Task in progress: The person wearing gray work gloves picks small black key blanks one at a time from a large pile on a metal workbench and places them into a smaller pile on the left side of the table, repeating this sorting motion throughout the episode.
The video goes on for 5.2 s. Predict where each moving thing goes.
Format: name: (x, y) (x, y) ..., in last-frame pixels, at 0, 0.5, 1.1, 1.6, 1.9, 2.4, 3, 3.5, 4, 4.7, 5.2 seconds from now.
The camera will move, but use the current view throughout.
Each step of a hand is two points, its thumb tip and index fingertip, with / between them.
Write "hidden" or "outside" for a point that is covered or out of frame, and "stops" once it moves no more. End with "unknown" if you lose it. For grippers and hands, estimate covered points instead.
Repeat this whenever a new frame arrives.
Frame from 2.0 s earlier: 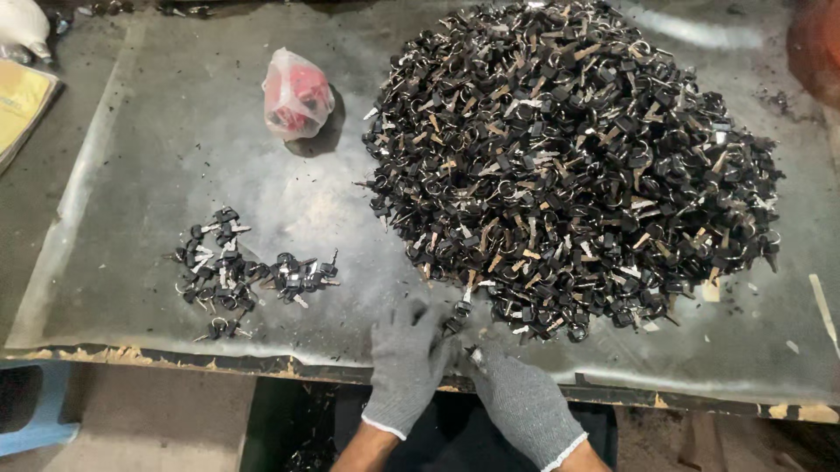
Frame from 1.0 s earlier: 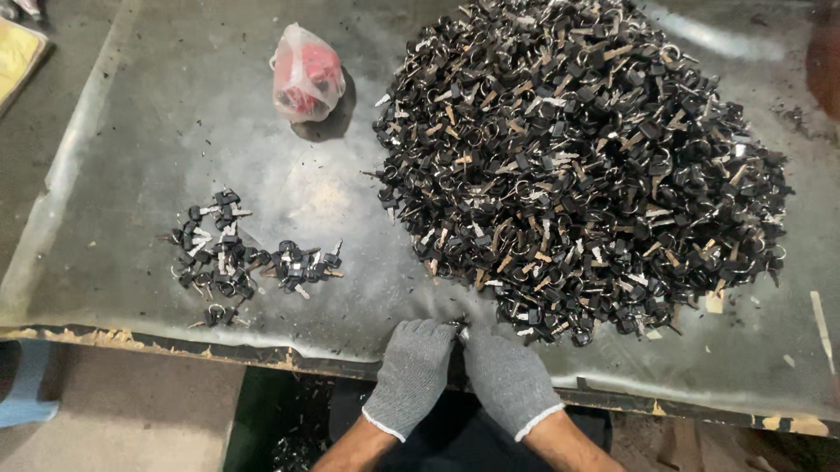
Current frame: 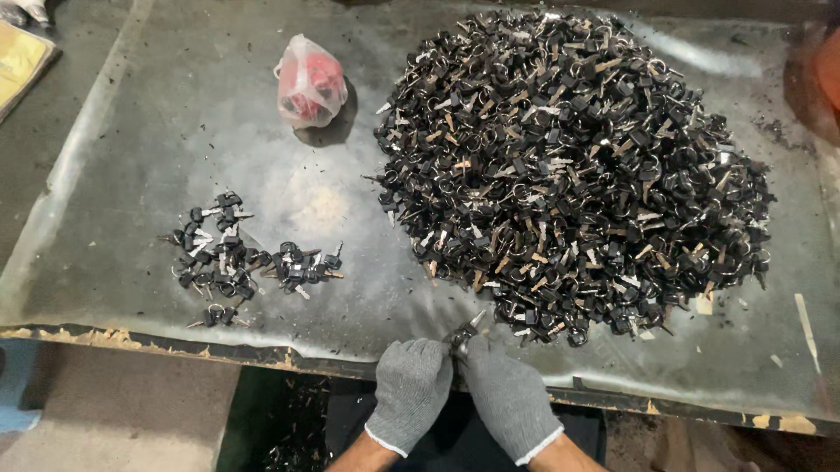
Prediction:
pair of black-headed keys on a ring: (461, 336) (462, 336) (464, 322) (456, 320) (457, 316) (455, 322) (460, 322) (458, 313) (459, 321) (457, 324) (359, 283)
small metal hand tool: (467, 349) (477, 362) (477, 341) (465, 334) (469, 333) (476, 331) (467, 337) (459, 347) (468, 343) (469, 338) (474, 339)
left hand: (447, 357)/(442, 356) (457, 350)/(482, 330) (452, 346)/(450, 332) (445, 339)/(444, 329) (443, 336)/(444, 324) (442, 342)/(442, 330) (448, 346)/(446, 336) (437, 350)/(448, 321) (443, 350)/(440, 344) (447, 348)/(440, 346) (385, 310)/(380, 302)
right hand: (475, 365)/(480, 358) (478, 383)/(488, 353) (469, 359)/(476, 337) (467, 357)/(480, 298) (479, 342)/(480, 319) (467, 344)/(474, 315) (468, 353)/(487, 294) (474, 360)/(481, 305) (474, 356)/(482, 324) (471, 354)/(472, 294) (472, 354)/(485, 327)

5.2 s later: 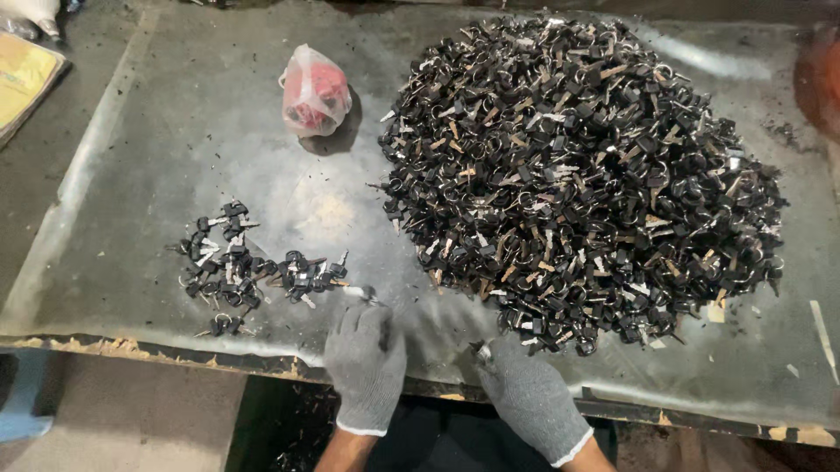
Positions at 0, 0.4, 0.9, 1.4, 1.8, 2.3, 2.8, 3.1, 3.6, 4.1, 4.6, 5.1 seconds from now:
pair of black-headed keys on a ring: (367, 295) (306, 303) stops
pair of black-headed keys on a ring: hidden (455, 296) (483, 357) (483, 343) (467, 336) (458, 332) (467, 348) (463, 337) (471, 337) (471, 334) stops
small metal hand tool: (483, 351) (486, 356) (504, 362) (497, 355) (476, 351) (472, 348) (487, 348) (469, 343) (472, 346) (475, 350) (471, 349) (481, 347)
left hand: (395, 324)/(390, 316) (448, 307)/(443, 289) (443, 344)/(445, 320) (468, 362)/(469, 342) (456, 359)/(458, 346) (455, 357)/(454, 343) (449, 361)/(453, 343) (450, 358)/(456, 342) (447, 360)/(454, 340) stops
right hand: (481, 367)/(494, 340) (486, 374)/(501, 350) (496, 380)/(505, 360) (495, 390)/(505, 374) (479, 371)/(484, 344) (487, 364)/(492, 337) (480, 365)/(496, 338) (478, 366)/(483, 338) (487, 370)/(492, 352) (483, 367)/(493, 355) (484, 360)/(490, 350) (479, 365)/(483, 319)

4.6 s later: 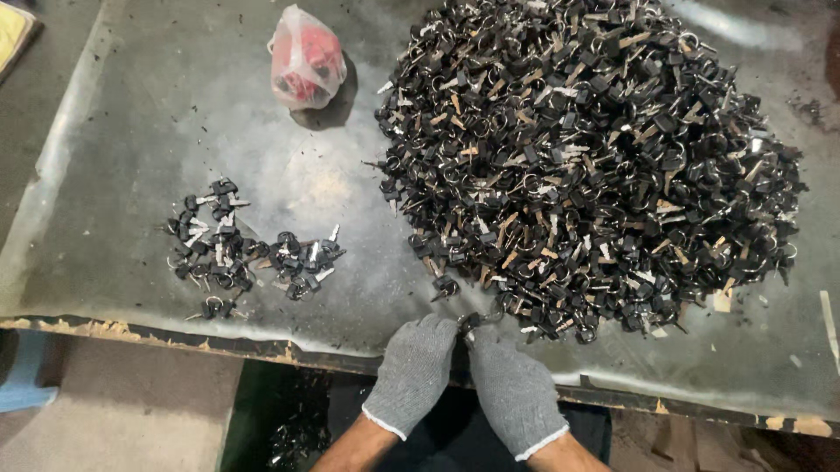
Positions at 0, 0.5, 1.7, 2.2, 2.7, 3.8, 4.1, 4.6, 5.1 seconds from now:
left hand: (446, 347)/(450, 330) (443, 349)/(449, 325) (442, 346)/(448, 314) (447, 354)/(437, 348) (449, 350)/(442, 345) (455, 342)/(456, 329) (451, 341)/(450, 327) (446, 343)/(453, 313) (453, 353)/(444, 348)
right hand: (483, 348)/(489, 338) (477, 353)/(483, 307) (461, 351)/(468, 317) (482, 364)/(491, 319) (472, 352)/(480, 316) (468, 357)/(478, 306) (476, 354)/(485, 319) (475, 358)/(485, 321) (483, 365)/(487, 345)

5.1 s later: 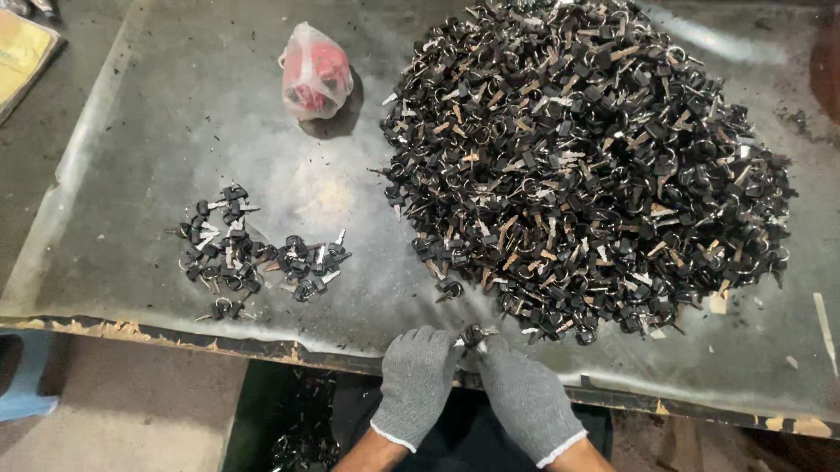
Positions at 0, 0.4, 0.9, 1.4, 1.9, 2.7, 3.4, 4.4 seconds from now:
pair of black-headed keys on a ring: (471, 337) (465, 333) (466, 327) (339, 261) stops
pair of black-headed keys on a ring: (449, 288) (449, 288) (449, 288) (478, 327) (465, 310) (465, 312) (466, 313) (466, 324)
small metal hand tool: (480, 347) (476, 346) (475, 337) (474, 333) (472, 328) (479, 328) (477, 326) (469, 338)
left hand: (457, 350)/(448, 346) (457, 354)/(451, 354) (452, 350)/(446, 351) (471, 333)/(473, 316) (451, 338)/(458, 323) (446, 344)/(452, 323) (449, 340)/(452, 313) (451, 345)/(443, 345)
right hand: (486, 364)/(489, 345) (472, 363)/(482, 347) (481, 357)/(490, 319) (484, 367)/(482, 345) (481, 334)/(483, 280) (474, 348)/(471, 288) (474, 345)/(485, 288) (474, 353)/(482, 343)

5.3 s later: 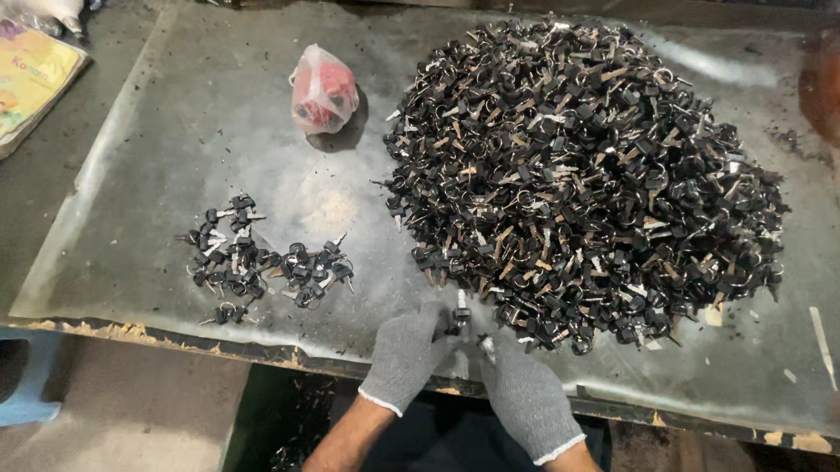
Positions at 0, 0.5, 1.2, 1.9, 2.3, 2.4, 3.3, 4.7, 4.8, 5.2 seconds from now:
pair of black-headed keys on a ring: (459, 320) (449, 314) (458, 322) (466, 325) (461, 324) (462, 319) (461, 325) (334, 280) stops
small metal hand tool: (487, 345) (467, 343) (469, 340) (471, 337) (475, 335) (463, 345) (468, 347) (477, 353) (479, 346) hidden
left hand: (459, 338)/(447, 317) (444, 338)/(444, 326) (449, 340)/(449, 332) (452, 347)/(452, 336) (442, 347)/(443, 313) (442, 352)/(452, 320) (448, 349)/(442, 349) (453, 345)/(442, 302) (455, 341)/(454, 326) (450, 342)/(458, 327)
right hand: (475, 356)/(495, 343) (478, 355)/(473, 307) (474, 349)/(482, 320) (469, 354)/(486, 309) (473, 356)/(484, 338) (471, 362)/(480, 341) (467, 359)/(473, 325) (477, 368)/(488, 343) (471, 360)/(483, 324) (485, 353)/(492, 313)

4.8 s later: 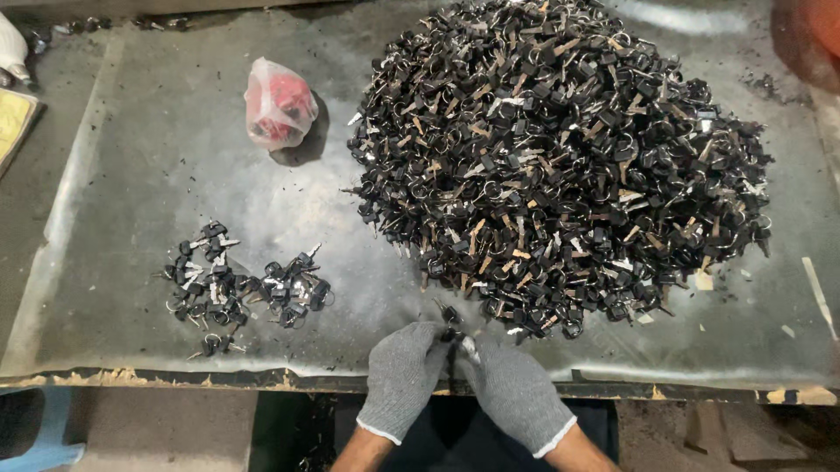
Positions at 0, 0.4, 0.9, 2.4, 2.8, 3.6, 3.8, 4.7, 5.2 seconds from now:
left hand: (442, 345)/(441, 330) (438, 346)/(444, 330) (438, 342)/(438, 332) (442, 349)/(445, 336) (434, 352)/(444, 324) (436, 355)/(434, 351) (438, 350)/(435, 350) (436, 346)/(432, 331) (434, 337)/(430, 329)
right hand: (462, 362)/(470, 322) (475, 351)/(478, 310) (483, 349)/(477, 327) (467, 352)/(472, 317) (469, 354)/(475, 321) (467, 359)/(480, 314) (459, 354)/(471, 299) (473, 357)/(493, 334) (461, 353)/(472, 331)

